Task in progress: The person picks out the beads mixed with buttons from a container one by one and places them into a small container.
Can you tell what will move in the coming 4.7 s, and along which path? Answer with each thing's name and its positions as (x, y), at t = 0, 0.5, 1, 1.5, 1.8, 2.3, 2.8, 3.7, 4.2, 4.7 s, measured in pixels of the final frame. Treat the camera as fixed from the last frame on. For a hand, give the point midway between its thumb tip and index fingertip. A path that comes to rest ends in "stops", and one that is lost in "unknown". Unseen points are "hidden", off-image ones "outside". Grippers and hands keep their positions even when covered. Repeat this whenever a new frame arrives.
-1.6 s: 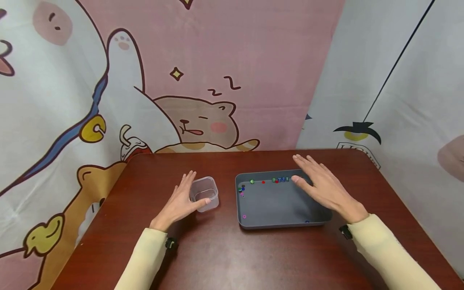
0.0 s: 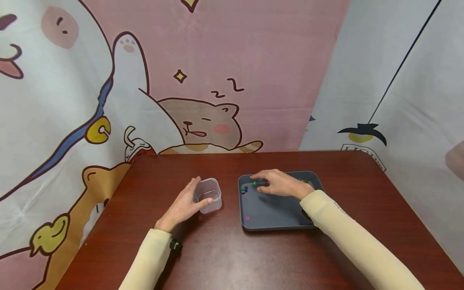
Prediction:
green glass bead: (254, 183) (254, 183) (257, 185) (254, 182) (242, 176) (224, 181) (223, 189) (206, 204) stops
left hand: (211, 189) (213, 190) (217, 194) (218, 195) (218, 195) (218, 194) (218, 194) (218, 195) (219, 195) (215, 193)
right hand: (259, 185) (259, 186) (262, 187) (259, 183) (247, 179) (229, 185) (227, 191) (269, 177) (284, 180) (283, 182)

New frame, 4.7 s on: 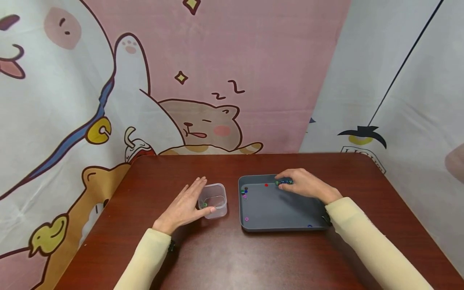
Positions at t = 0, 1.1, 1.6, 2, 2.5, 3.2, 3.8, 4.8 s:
green glass bead: (277, 183) (277, 183) (279, 186) (279, 187) (269, 180) (239, 178) (223, 186) (217, 199)
right hand: (283, 183) (281, 187) (284, 188) (284, 188) (273, 181) (244, 180) (228, 188) (233, 187)

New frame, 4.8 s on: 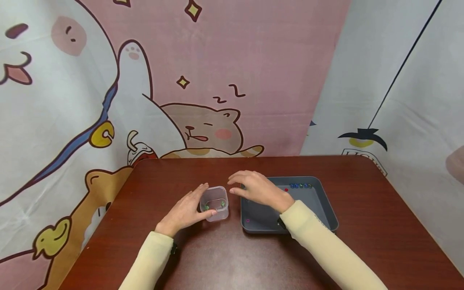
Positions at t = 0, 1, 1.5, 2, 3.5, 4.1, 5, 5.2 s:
blue glass bead: hidden (296, 185) (296, 185) (296, 185) (298, 189) (298, 190) (297, 178) (290, 178)
right hand: (234, 189) (296, 170) (308, 179) (304, 186) (303, 192) (303, 193) (302, 181) (296, 180)

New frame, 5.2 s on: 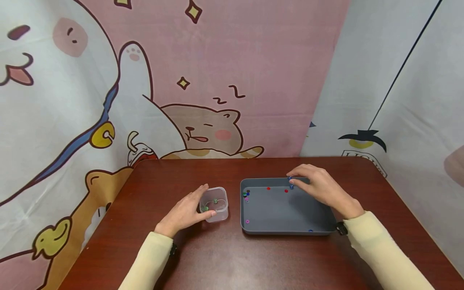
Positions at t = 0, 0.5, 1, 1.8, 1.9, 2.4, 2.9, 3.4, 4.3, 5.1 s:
blue glass bead: (290, 179) (265, 177) (239, 181) (218, 189) (218, 191) (217, 197) (216, 206) stops
right hand: (295, 181) (269, 180) (243, 184) (222, 191) (221, 193) (221, 199) (227, 191) (254, 170) (288, 176) (292, 186)

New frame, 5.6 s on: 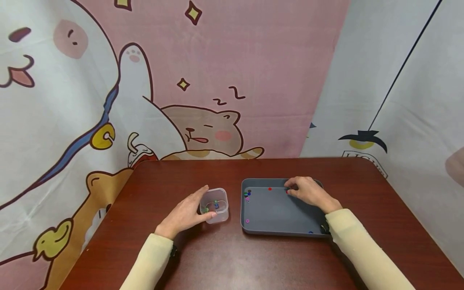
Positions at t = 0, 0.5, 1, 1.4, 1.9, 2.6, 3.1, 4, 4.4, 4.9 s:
blue glass bead: (291, 188) (289, 190) (289, 190) (285, 189) (279, 180) (257, 179) (235, 181) (220, 198) (221, 201) (221, 203)
right hand: (292, 190) (293, 192) (293, 193) (290, 189) (284, 182) (261, 181) (239, 183) (224, 201) (225, 202) (238, 195)

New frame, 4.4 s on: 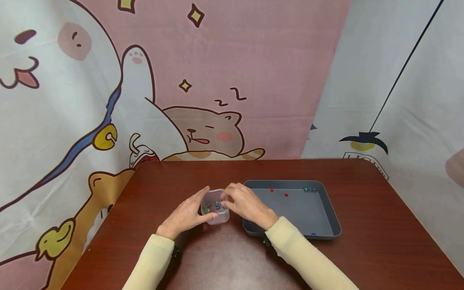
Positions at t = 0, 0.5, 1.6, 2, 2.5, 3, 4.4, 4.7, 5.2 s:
left hand: (218, 202) (218, 202) (218, 202) (218, 201) (225, 191) (273, 181) (316, 194) (318, 193) (314, 195)
right hand: (226, 203) (239, 196) (325, 194) (332, 205) unknown

